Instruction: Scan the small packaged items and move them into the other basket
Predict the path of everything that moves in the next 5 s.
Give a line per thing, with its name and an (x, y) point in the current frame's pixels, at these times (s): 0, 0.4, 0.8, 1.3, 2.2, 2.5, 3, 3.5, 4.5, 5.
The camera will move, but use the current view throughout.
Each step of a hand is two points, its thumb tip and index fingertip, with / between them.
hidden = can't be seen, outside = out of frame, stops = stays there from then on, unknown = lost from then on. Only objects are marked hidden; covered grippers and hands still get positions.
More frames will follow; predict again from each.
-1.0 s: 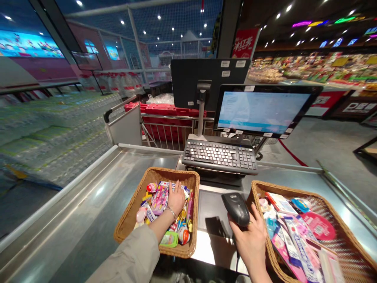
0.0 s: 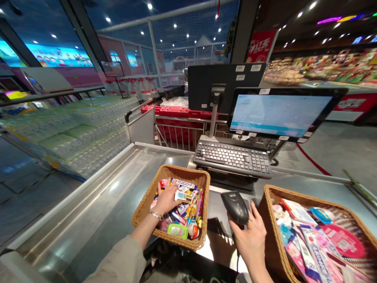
black handheld barcode scanner: (236, 208) (238, 210) (240, 211) (236, 210) (230, 212) (232, 213) (235, 215) (236, 215) (239, 219) (246, 220)
flat white and yellow packet: (185, 197) (184, 199) (185, 198) (185, 190) (204, 182) (213, 183) (220, 184) (222, 183) (226, 185) (233, 186)
left hand: (181, 201)/(179, 192) (179, 206)/(182, 191) (177, 202)/(181, 196) (177, 194)/(182, 188) (193, 188)/(198, 178) (201, 189)/(207, 178) (210, 188)/(214, 178) (211, 188)/(215, 177) (214, 188)/(218, 178) (220, 189)/(224, 179)
right hand: (230, 216)/(236, 210) (232, 220)/(238, 213) (235, 221)/(240, 214) (233, 221)/(239, 210) (231, 224)/(231, 214) (234, 226)/(233, 216) (239, 228)/(236, 215) (239, 228)/(237, 215) (244, 232)/(241, 217) (251, 234)/(249, 221)

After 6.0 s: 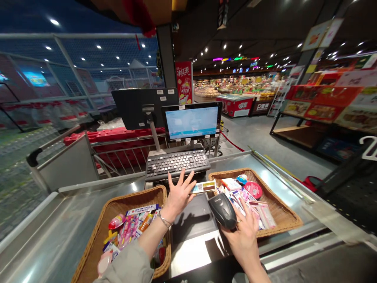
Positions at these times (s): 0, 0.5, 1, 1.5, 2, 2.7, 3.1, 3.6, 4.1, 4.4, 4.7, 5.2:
black handheld barcode scanner: (223, 211) (242, 210) (263, 211) (268, 211) (229, 201) (191, 205) (186, 207) (185, 206) (187, 204) (185, 205) (182, 208) (182, 209)
flat white and yellow packet: (204, 187) (218, 187) (233, 194) (248, 206) stops
left hand: (195, 193)/(197, 182) (209, 191)/(212, 181) (223, 193)/(230, 184) (226, 190)/(225, 172) (196, 197)/(192, 177) (154, 213)/(148, 197) (146, 221)/(141, 207) (147, 224)/(146, 212) (150, 230)/(151, 214) (147, 224)/(148, 216) (140, 227)/(141, 222) (145, 223)/(144, 226)
right hand: (223, 220)/(225, 207) (238, 218)/(249, 207) (254, 219)/(264, 212) (259, 217)/(265, 215) (223, 209)/(229, 205) (188, 215)/(192, 208) (183, 217)/(186, 211) (182, 216)/(186, 212) (184, 214)/(188, 207) (182, 215)/(186, 209) (178, 218)/(183, 213) (178, 221)/(183, 214)

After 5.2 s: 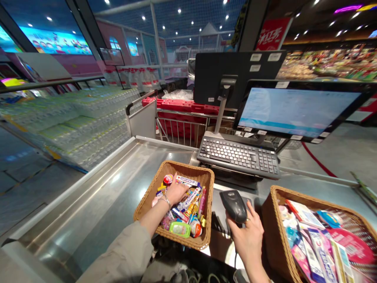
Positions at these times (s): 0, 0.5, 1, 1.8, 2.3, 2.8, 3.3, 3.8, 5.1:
black handheld barcode scanner: (234, 206) (235, 206) (235, 206) (232, 207) (229, 210) (227, 211) (225, 211) (226, 212) (256, 221)
small orange bottle: hidden hidden hidden (192, 182) (200, 180) (204, 179) (204, 179) (205, 178) (227, 180)
left hand: (189, 193)/(187, 194) (187, 191)/(188, 194) (182, 185)/(183, 186) (185, 184)/(186, 181) (193, 184)/(193, 179) (196, 182)/(197, 178) (197, 182)/(197, 177) (200, 184)/(199, 177) (223, 182)/(225, 178)
right hand: (228, 215)/(233, 210) (231, 215)/(235, 210) (231, 215)/(235, 210) (228, 218)/(234, 208) (228, 221)/(229, 211) (229, 224)/(227, 211) (227, 222)/(226, 210) (227, 223)/(226, 210) (258, 234)/(259, 218)

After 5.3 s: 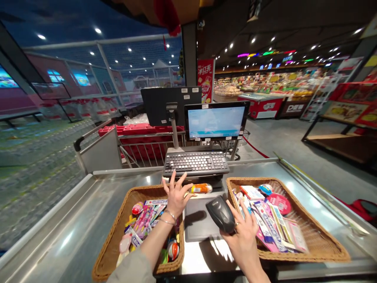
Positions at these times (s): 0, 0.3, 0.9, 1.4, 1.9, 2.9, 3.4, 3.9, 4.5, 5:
black handheld barcode scanner: (221, 215) (232, 215) (254, 220) (283, 229) (273, 223) (207, 214) (199, 213) (194, 211) (196, 209) (197, 210)
small orange bottle: (201, 189) (209, 189) (225, 192) (245, 198) (258, 189) stops
flat pink packet: (143, 220) (143, 220) (143, 220) (143, 220) (143, 220) (143, 220) hidden hidden (154, 217) (154, 216)
left hand: (191, 190)/(192, 186) (200, 190)/(202, 185) (220, 192)/(221, 188) (242, 195)/(246, 191) (237, 195)/(235, 178) (174, 207)/(169, 192) (165, 214)/(161, 201) (150, 224)/(147, 215) (149, 229)/(149, 220) (148, 216)/(150, 217)
right hand: (223, 225)/(222, 212) (232, 225)/(233, 211) (251, 229)/(259, 215) (275, 236)/(289, 226) (267, 230)/(278, 221) (205, 224)/(209, 215) (198, 223)/(201, 214) (194, 220)/(196, 211) (196, 219)/(197, 210) (197, 219)/(199, 212)

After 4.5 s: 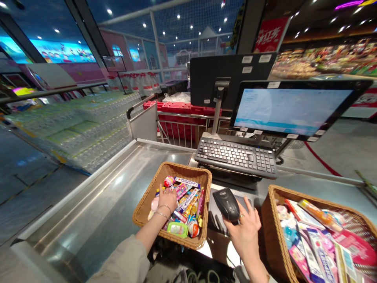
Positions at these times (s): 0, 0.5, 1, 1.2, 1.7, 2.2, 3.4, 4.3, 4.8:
black handheld barcode scanner: (226, 204) (228, 206) (230, 209) (231, 210) (240, 213) (230, 210) (234, 211) (249, 213) (254, 217)
flat pink packet: (180, 192) (180, 191) (182, 189) (179, 190) (178, 190) (184, 193) (187, 186) (219, 180) (229, 181)
left hand: (175, 200)/(175, 193) (176, 189)/(177, 191) (177, 195)/(177, 181) (187, 194)/(187, 181) (191, 187)/(193, 183) (185, 210)/(186, 212) (178, 192)/(182, 181) (201, 179)/(212, 170) (211, 178)/(224, 170)
right hand: (225, 214)/(228, 206) (226, 215)/(230, 208) (228, 218)/(231, 211) (229, 220)/(233, 212) (236, 225)/(244, 212) (228, 221)/(233, 211) (231, 220)/(235, 212) (250, 225)/(251, 218) (258, 231)/(260, 217)

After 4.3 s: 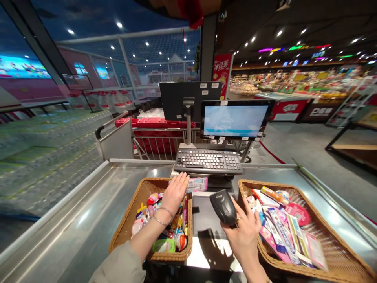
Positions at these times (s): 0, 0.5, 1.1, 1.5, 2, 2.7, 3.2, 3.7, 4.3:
black handheld barcode scanner: (224, 208) (228, 210) (228, 211) (229, 211) (229, 211) (235, 214) (256, 221) (286, 234) (323, 249)
flat pink packet: (196, 185) (205, 183) (206, 184) (207, 183) (208, 182) (212, 181) (229, 184) (252, 192) (282, 218)
left hand: (181, 188)/(190, 176) (189, 184)/(199, 174) (191, 184)/(201, 174) (192, 184)/(201, 174) (194, 184)/(202, 172) (197, 183)/(206, 172) (213, 183)/(223, 173) (234, 188)/(248, 180) (270, 197)/(288, 189)
right hand: (225, 218)/(226, 211) (232, 221)/(231, 208) (233, 222)/(231, 209) (232, 222)/(232, 209) (233, 223)/(232, 210) (239, 224)/(239, 214) (257, 231)/(262, 220) (280, 242)/(297, 231) (309, 255)/(326, 251)

